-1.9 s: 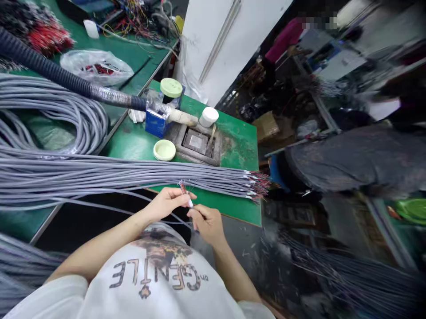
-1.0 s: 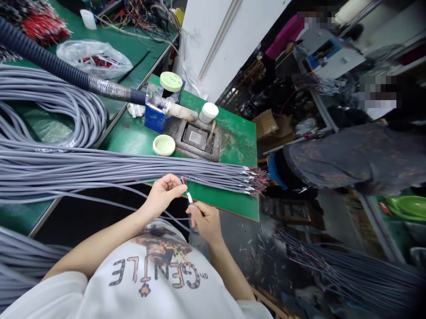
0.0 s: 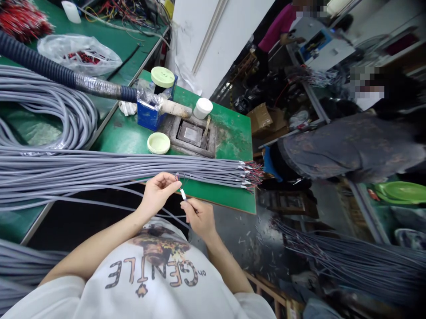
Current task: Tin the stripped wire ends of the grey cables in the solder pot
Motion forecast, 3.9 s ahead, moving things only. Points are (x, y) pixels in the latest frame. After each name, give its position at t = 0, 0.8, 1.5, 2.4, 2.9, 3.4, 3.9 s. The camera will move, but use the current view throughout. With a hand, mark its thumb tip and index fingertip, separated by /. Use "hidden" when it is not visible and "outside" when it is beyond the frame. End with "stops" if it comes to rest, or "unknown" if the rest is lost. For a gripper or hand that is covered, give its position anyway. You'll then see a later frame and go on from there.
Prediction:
grey cable with stripped wire ends: (186, 208) (191, 206) (187, 201) (189, 187) (197, 177) (195, 188) (211, 165)
left hand: (181, 183)/(175, 183) (185, 184)/(180, 187) (183, 179)/(179, 181) (174, 165)/(172, 164) (174, 170)/(174, 166) (170, 171)/(171, 167) (170, 171)/(171, 167)
right hand: (184, 202)/(183, 215) (187, 186)/(182, 184) (185, 181)/(186, 182) (175, 160)/(178, 163) (166, 141)/(174, 147) (160, 142)/(164, 144) (187, 132)/(194, 135)

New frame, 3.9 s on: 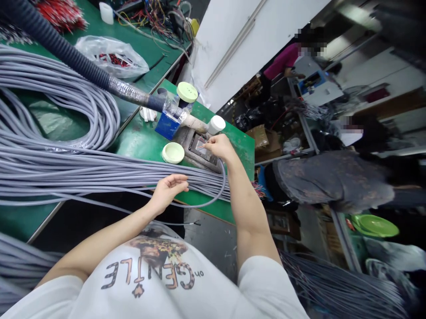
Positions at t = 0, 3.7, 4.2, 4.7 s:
grey cable with stripped wire ends: (223, 182) (225, 225) (234, 244) (227, 241)
right hand: (204, 146)/(210, 150) (218, 200)/(219, 201) (217, 215)/(217, 201) (209, 214)/(211, 198)

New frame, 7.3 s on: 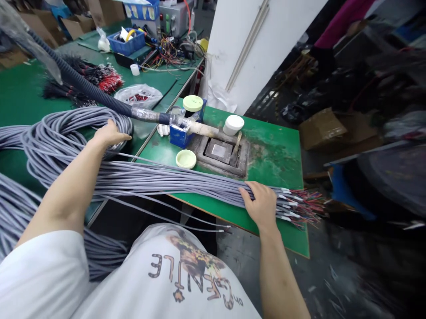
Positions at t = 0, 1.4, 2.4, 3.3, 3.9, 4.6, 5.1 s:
grey cable with stripped wire ends: hidden hidden hidden (210, 205) (224, 226) (208, 229) (208, 232)
left hand: (134, 136)/(111, 121) (213, 185)/(214, 185) (196, 204)/(199, 193) (197, 208)/(200, 204) (217, 216)/(220, 208) (200, 195)/(199, 198) (193, 195)/(192, 195)
right hand: (242, 188)/(244, 184) (223, 213)/(218, 208) (192, 227)/(190, 224) (197, 224)/(194, 219) (222, 228)/(214, 231) (207, 219)/(202, 221) (207, 215)/(202, 219)

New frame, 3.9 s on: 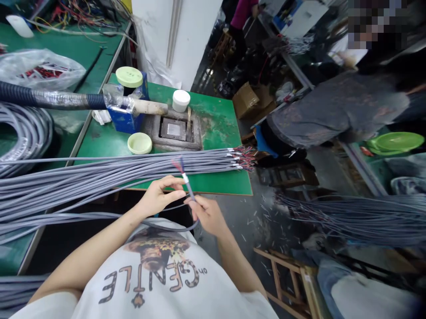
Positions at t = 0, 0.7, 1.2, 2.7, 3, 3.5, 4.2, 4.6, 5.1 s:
grey cable with stripped wire ends: (193, 198) (179, 208) (179, 210) (174, 205) (176, 207) (175, 204) (163, 203) (161, 196) (170, 177)
left hand: (184, 192)/(185, 184) (163, 178)/(163, 182) (156, 181)/(156, 181) (159, 178)/(155, 179) (158, 180)/(157, 183) (167, 189)/(164, 193) (153, 186)/(152, 190) (148, 182)/(148, 185) (155, 176)/(155, 172)
right hand: (192, 201)/(186, 207) (176, 199)/(172, 203) (175, 196)/(172, 201) (167, 198)/(164, 194) (167, 196)/(163, 189) (174, 191)/(169, 187) (166, 191)/(159, 190) (162, 184)/(156, 184) (147, 142)/(154, 154)

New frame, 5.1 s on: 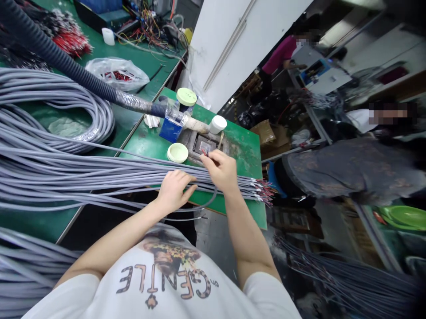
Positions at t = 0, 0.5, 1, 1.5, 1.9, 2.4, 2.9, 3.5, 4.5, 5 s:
grey cable with stripped wire ends: (215, 193) (207, 187) (220, 175) (221, 171) (220, 170) (214, 178) (208, 182) (221, 173) (224, 178) (217, 208)
left hand: (196, 187)/(195, 184) (188, 183)/(190, 183) (189, 183)/(190, 183) (190, 184)/(190, 183) (189, 183)/(190, 182) (189, 184)/(190, 182) (189, 184)/(189, 183) (189, 183)/(190, 182) (190, 183)/(191, 182) (211, 188)/(208, 186)
right hand: (202, 156)/(203, 168) (180, 150)/(182, 154) (200, 141)/(202, 147) (214, 145)/(214, 147) (213, 146)/(212, 148) (191, 145)/(195, 152) (181, 149)/(182, 153) (216, 147)/(215, 151) (215, 153)/(217, 161) (211, 186)/(211, 196)

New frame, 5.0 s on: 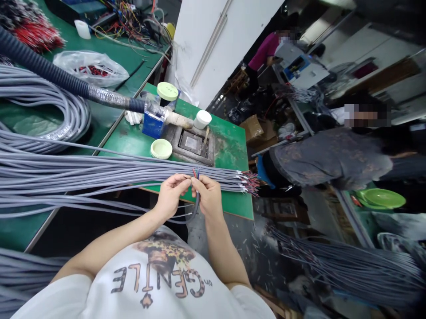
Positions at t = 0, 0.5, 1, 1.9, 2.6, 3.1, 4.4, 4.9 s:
grey cable with stripped wire ends: (198, 200) (190, 208) (190, 214) (187, 221) (187, 220) (184, 213) (190, 212) (190, 213)
left hand: (191, 181)/(189, 180) (192, 195)/(193, 195) (195, 199)/(193, 201) (193, 210)/(191, 208) (191, 206)/(191, 205) (185, 194)/(185, 195) (192, 206)/(192, 203) (190, 201)/(188, 200)
right hand: (191, 179)/(193, 189) (192, 196)/(188, 194) (198, 197)/(196, 196) (210, 191)/(204, 187) (194, 190)/(191, 190) (196, 185)/(193, 186) (210, 180)/(214, 188) (188, 185)/(189, 189)

